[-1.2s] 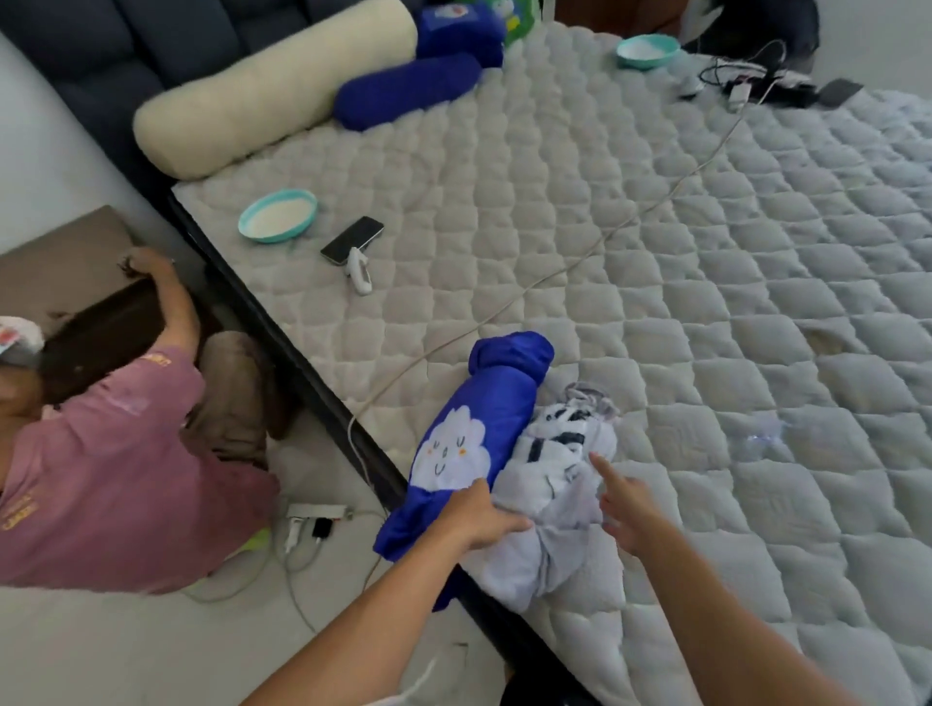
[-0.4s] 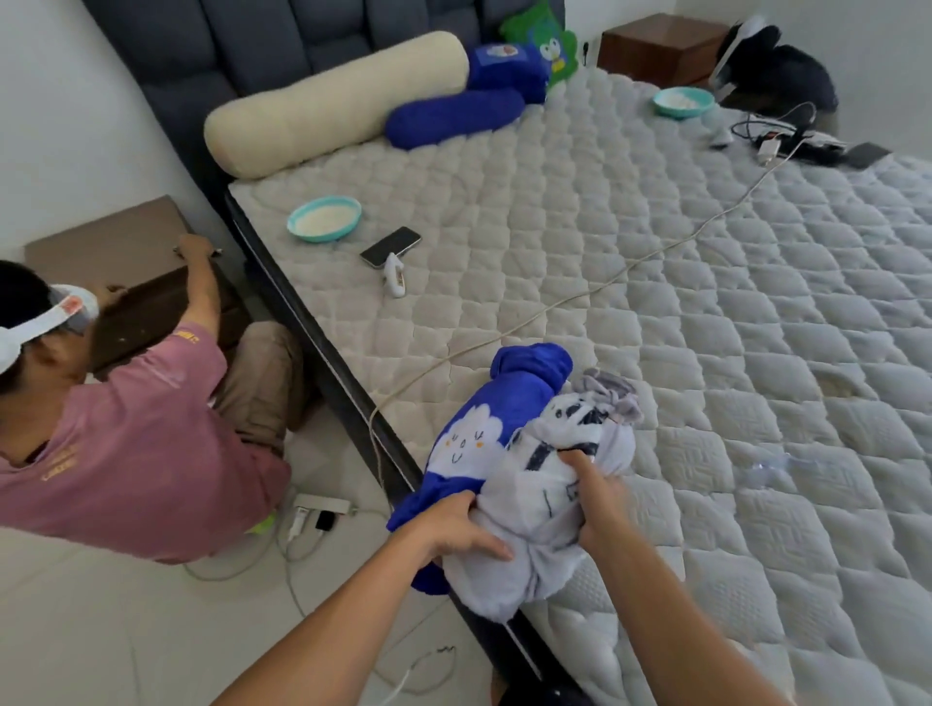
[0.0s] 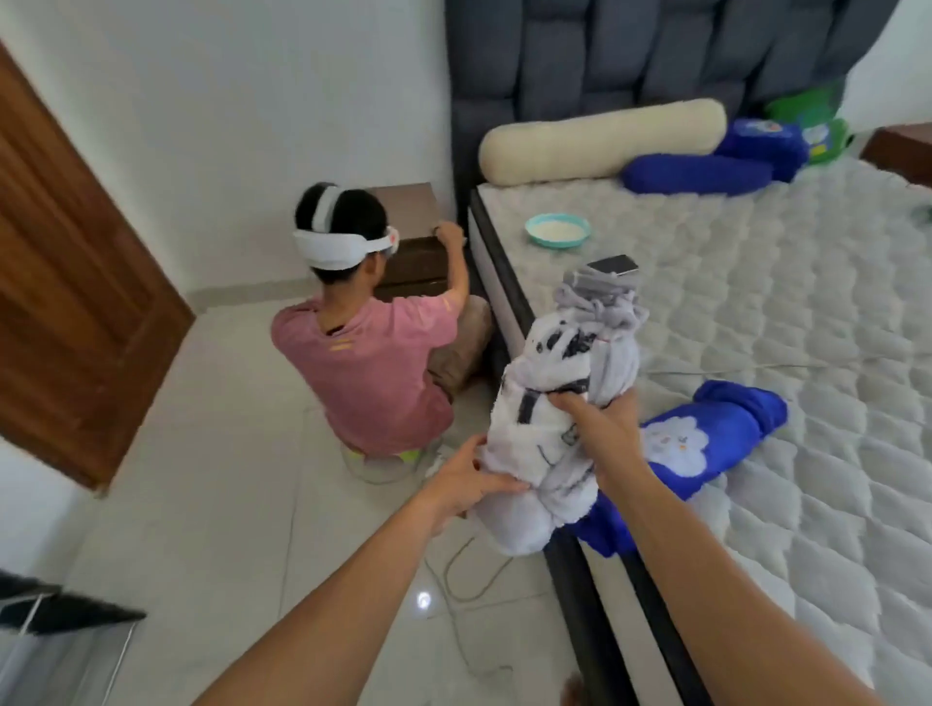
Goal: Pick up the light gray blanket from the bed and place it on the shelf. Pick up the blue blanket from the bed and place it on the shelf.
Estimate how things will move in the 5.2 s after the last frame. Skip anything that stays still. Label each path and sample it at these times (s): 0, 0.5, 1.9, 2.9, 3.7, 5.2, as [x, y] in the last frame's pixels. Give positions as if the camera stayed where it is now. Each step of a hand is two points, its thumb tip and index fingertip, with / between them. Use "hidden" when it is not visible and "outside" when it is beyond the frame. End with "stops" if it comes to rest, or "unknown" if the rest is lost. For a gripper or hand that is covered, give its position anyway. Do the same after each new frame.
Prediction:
light gray rolled blanket: [561, 408] [93, 484] outside outside stops
left hand: [532, 479]/[511, 439] [108, 577]/[100, 535] outside outside [138, 492]/[135, 486] [668, 445]/[613, 451]
right hand: [551, 394]/[587, 375] [46, 490]/[106, 428] outside outside [259, 400]/[251, 402] [696, 427]/[712, 454]

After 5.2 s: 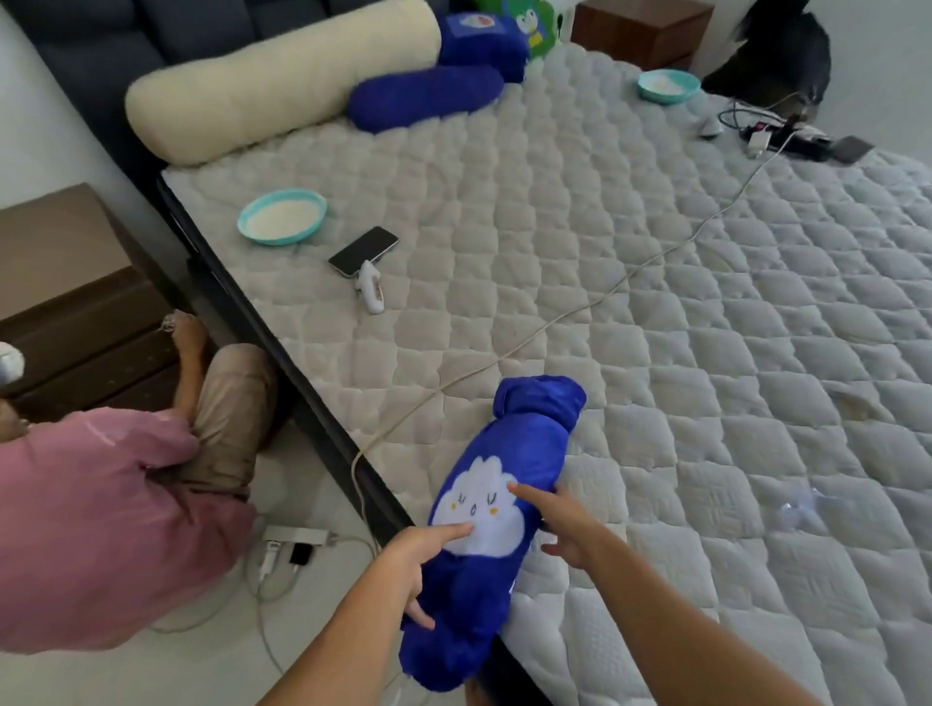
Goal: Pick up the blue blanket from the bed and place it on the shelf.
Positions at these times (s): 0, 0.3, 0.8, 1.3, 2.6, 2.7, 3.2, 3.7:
blue rolled blanket with cloud face: [492, 517] [495, 518] [438, 556] outside hidden hidden hidden hidden
left hand: [480, 531]/[428, 541] [485, 538]/[434, 549] [436, 584]/[398, 567] outside unknown
right hand: [504, 483]/[535, 482] [492, 504]/[520, 507] [436, 544]/[448, 530] outside unknown

